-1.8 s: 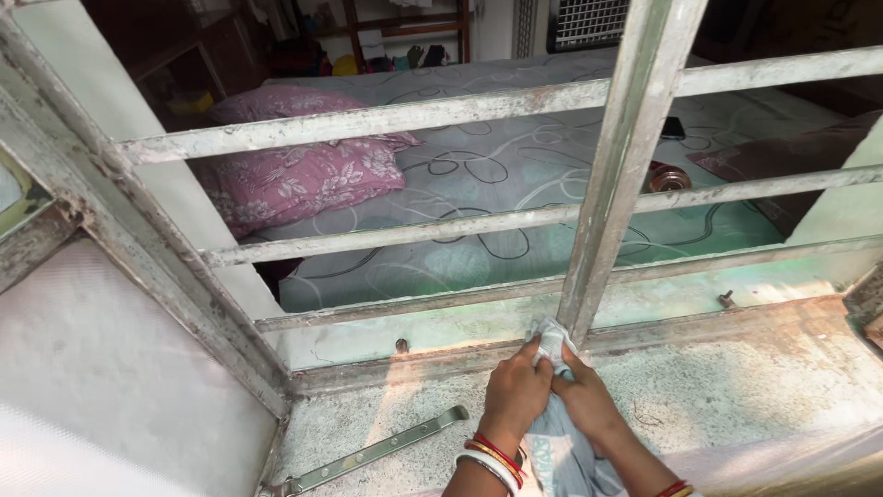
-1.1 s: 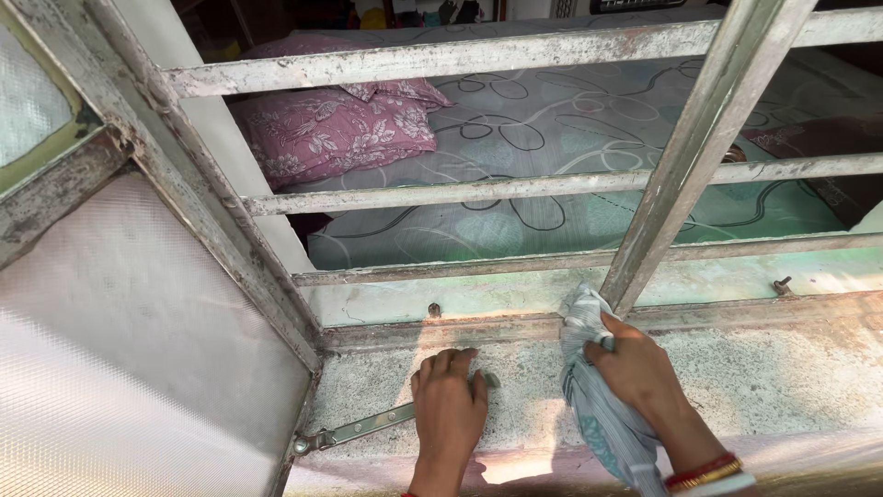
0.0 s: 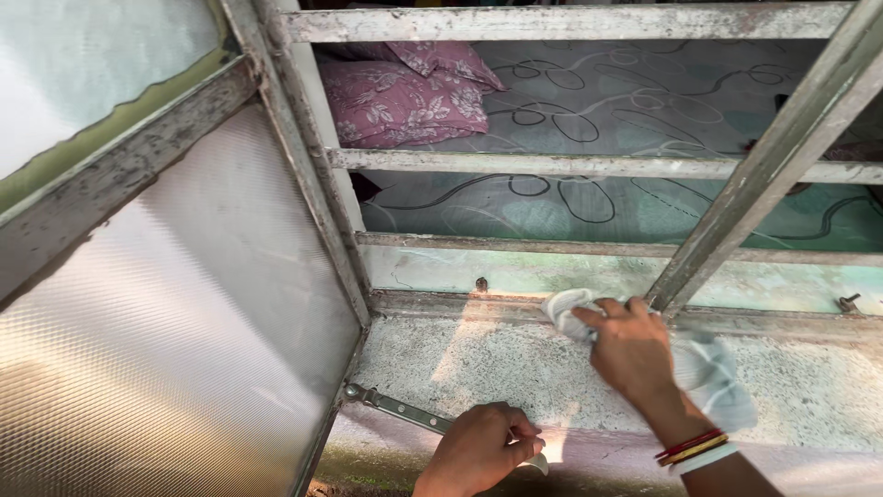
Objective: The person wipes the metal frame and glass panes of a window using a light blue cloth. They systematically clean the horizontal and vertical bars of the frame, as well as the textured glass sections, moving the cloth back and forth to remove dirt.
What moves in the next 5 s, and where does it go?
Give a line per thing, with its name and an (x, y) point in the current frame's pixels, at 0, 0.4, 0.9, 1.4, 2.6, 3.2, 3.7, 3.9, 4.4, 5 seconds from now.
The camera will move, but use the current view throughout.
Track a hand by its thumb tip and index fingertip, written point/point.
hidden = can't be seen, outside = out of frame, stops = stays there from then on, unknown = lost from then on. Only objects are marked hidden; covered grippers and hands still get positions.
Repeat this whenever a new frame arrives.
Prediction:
light blue cloth: (607, 329) (549, 301) (488, 300) (437, 312) (468, 313) (481, 353) (496, 367) (461, 322) (471, 324) (529, 375)
left hand: (537, 447)/(525, 441) (505, 401)/(501, 391) (428, 354)/(425, 326) (416, 354)/(381, 307) (407, 361)/(368, 309) (413, 359)/(372, 309) (412, 352)/(375, 310) (412, 351)/(378, 310) (417, 344)/(379, 307) (418, 344)/(383, 309)
right hand: (601, 338)/(575, 314) (538, 318)/(513, 282) (474, 312)/(458, 289) (423, 300)/(401, 260) (395, 316)/(384, 298) (449, 333)/(425, 316) (458, 347)/(433, 327) (455, 313)/(431, 284) (467, 324)/(446, 293) (517, 359)/(484, 329)

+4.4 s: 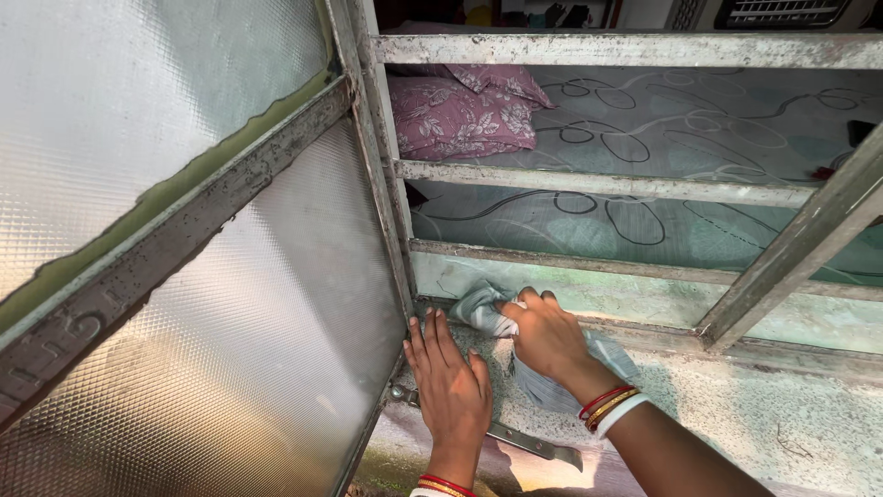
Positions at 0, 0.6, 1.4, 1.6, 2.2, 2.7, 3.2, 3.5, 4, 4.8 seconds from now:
light blue cloth: (521, 338) (578, 396) (645, 347) (642, 359) (662, 391) (682, 409) (737, 322) (715, 344) (688, 406) (688, 387)
left hand: (470, 351)/(437, 311) (471, 352)/(440, 314) (592, 336)/(604, 288) (593, 363)/(602, 324) (609, 382)/(623, 352) (637, 382)/(648, 349) (754, 319)/(742, 258) (720, 331)/(720, 282) (698, 364)/(674, 333) (687, 357)/(688, 346)
right hand: (518, 338)/(499, 305) (566, 378)/(534, 344) (612, 350)/(602, 303) (621, 372)/(601, 338) (661, 402)/(627, 361) (675, 409)/(654, 360) (719, 356)/(774, 299) (691, 362)/(740, 321) (696, 394)/(698, 367) (683, 381)/(716, 345)

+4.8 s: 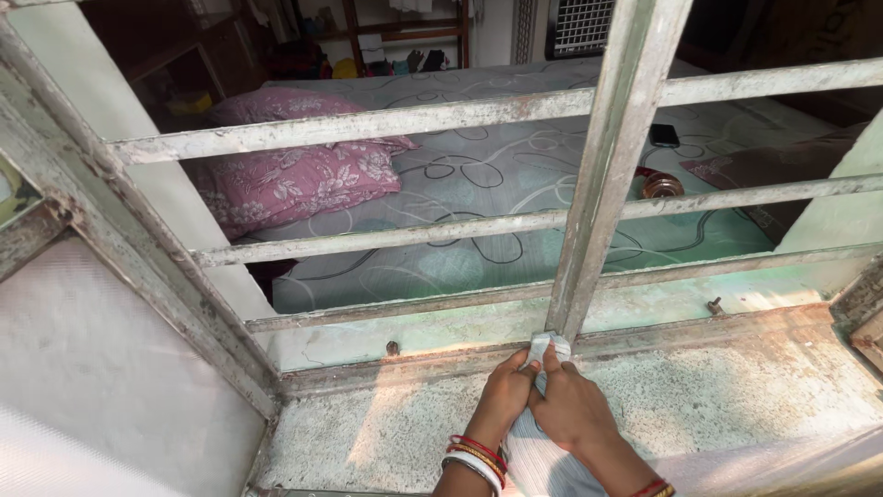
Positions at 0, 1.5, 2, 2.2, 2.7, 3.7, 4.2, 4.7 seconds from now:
light blue cloth: (544, 393) (513, 360) (498, 357) (502, 347) (401, 372) (377, 360) (387, 398) (379, 400)
left hand: (538, 365)/(542, 352) (453, 410)/(450, 388) (399, 420)/(393, 396) (392, 421)/(385, 397) (359, 421)/(340, 384) (335, 428)/(289, 390) (331, 433)/(287, 394) (330, 435)/(284, 393)
right hand: (535, 390)/(558, 348) (497, 361)/(478, 320) (478, 353)/(444, 331) (465, 339)/(444, 315) (386, 372)/(351, 338) (311, 393)/(297, 378) (366, 386)/(331, 386) (361, 376)/(325, 364)

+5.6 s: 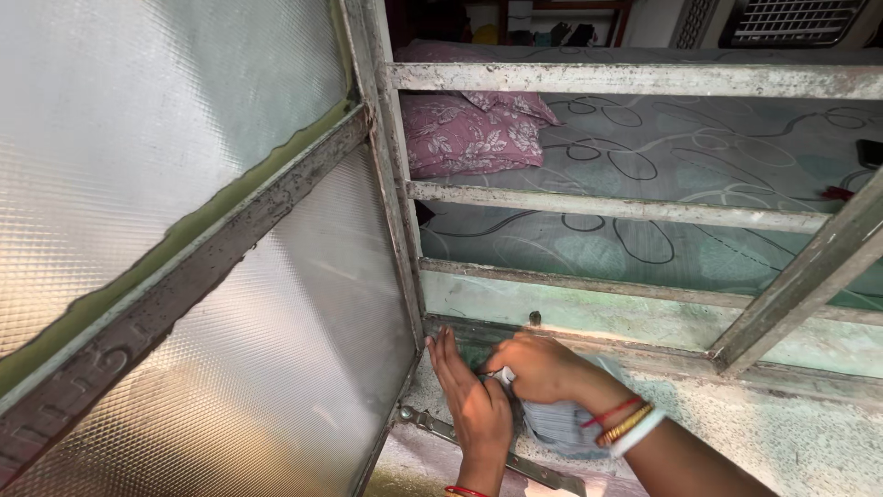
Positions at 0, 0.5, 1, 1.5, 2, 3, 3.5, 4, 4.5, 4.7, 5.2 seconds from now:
light blue cloth: (552, 407) (640, 394) (628, 427) (640, 394) (671, 415) (697, 374) (695, 379) (682, 380) (695, 376) (696, 420) (778, 336)
left hand: (482, 379)/(446, 332) (501, 378)/(483, 330) (581, 412)/(580, 371) (593, 402)/(596, 367) (621, 422)/(629, 390) (652, 375)/(666, 341) (646, 367)/(661, 337) (633, 370)/(645, 339) (650, 368)/(661, 335) (656, 419)/(663, 391) (736, 334)/(764, 297)
right hand: (516, 384)/(486, 375) (615, 375)/(574, 351) (623, 438)/(581, 384) (645, 421)/(607, 368) (680, 441)/(648, 393) (699, 398)/(681, 340) (677, 395)/(667, 342) (670, 392)/(652, 337) (687, 390)/(667, 337) (696, 427)/(677, 378) (780, 369)/(778, 314)

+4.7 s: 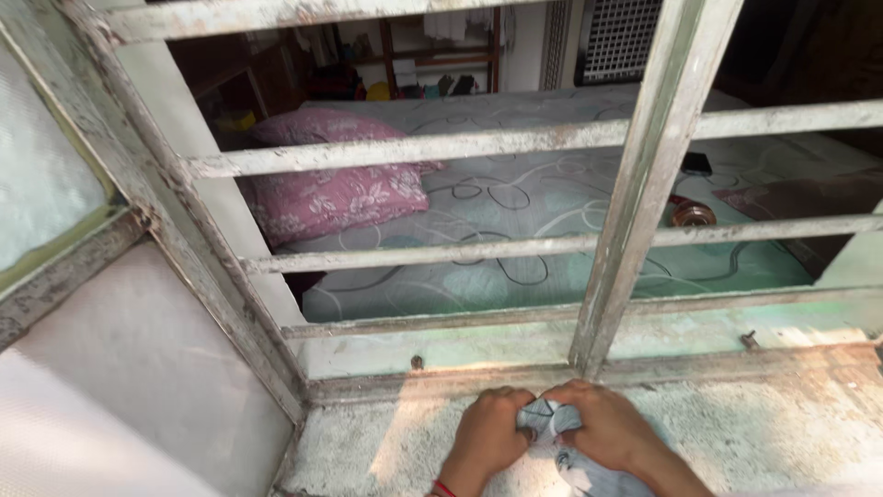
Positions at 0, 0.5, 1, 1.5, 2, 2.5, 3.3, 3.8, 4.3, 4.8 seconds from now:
light blue cloth: (563, 428) (602, 340) (603, 359) (597, 382) (582, 393) (545, 451) (535, 419) (532, 407) (528, 399) (492, 391)
left hand: (530, 434)/(534, 406) (570, 344)/(583, 307) (556, 365)/(562, 317) (487, 326)/(472, 301) (483, 331)/(471, 307) (502, 379)/(485, 335) (506, 420)/(505, 373) (496, 412)/(491, 369) (497, 401)/(493, 365) (450, 407)/(451, 374)
right hand: (564, 434)/(545, 391) (612, 368)/(599, 320) (608, 394)/(579, 337) (588, 411)/(556, 362) (574, 419)/(549, 371) (538, 435)/(509, 395) (539, 423)/(509, 378) (533, 408)/(504, 366) (528, 400)/(504, 356) (494, 406)/(468, 368)

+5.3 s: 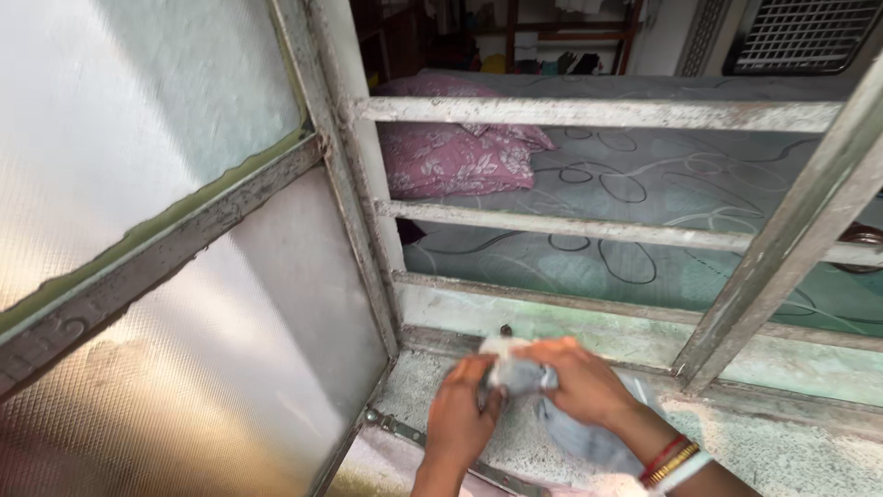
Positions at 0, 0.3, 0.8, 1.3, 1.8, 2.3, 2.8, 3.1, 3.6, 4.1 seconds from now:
light blue cloth: (549, 391) (534, 391) (485, 346) (479, 329) (498, 371) (493, 386) (567, 381) (611, 393) (647, 429) (754, 375)
left hand: (494, 393)/(494, 361) (456, 382)/(453, 354) (441, 385)/(426, 344) (432, 377)/(412, 337) (429, 386)/(409, 339) (428, 390)/(412, 343) (431, 393)/(419, 347) (450, 386)/(439, 344) (608, 401)/(607, 359) (723, 367)/(732, 335)
right hand: (541, 391)/(514, 351) (508, 394)/(472, 364) (460, 337)/(438, 313) (423, 348)/(408, 327) (464, 374)/(434, 365) (500, 384)/(461, 353) (573, 390)/(531, 347) (619, 404)/(584, 353) (669, 440)/(636, 386) (758, 407)/(736, 341)

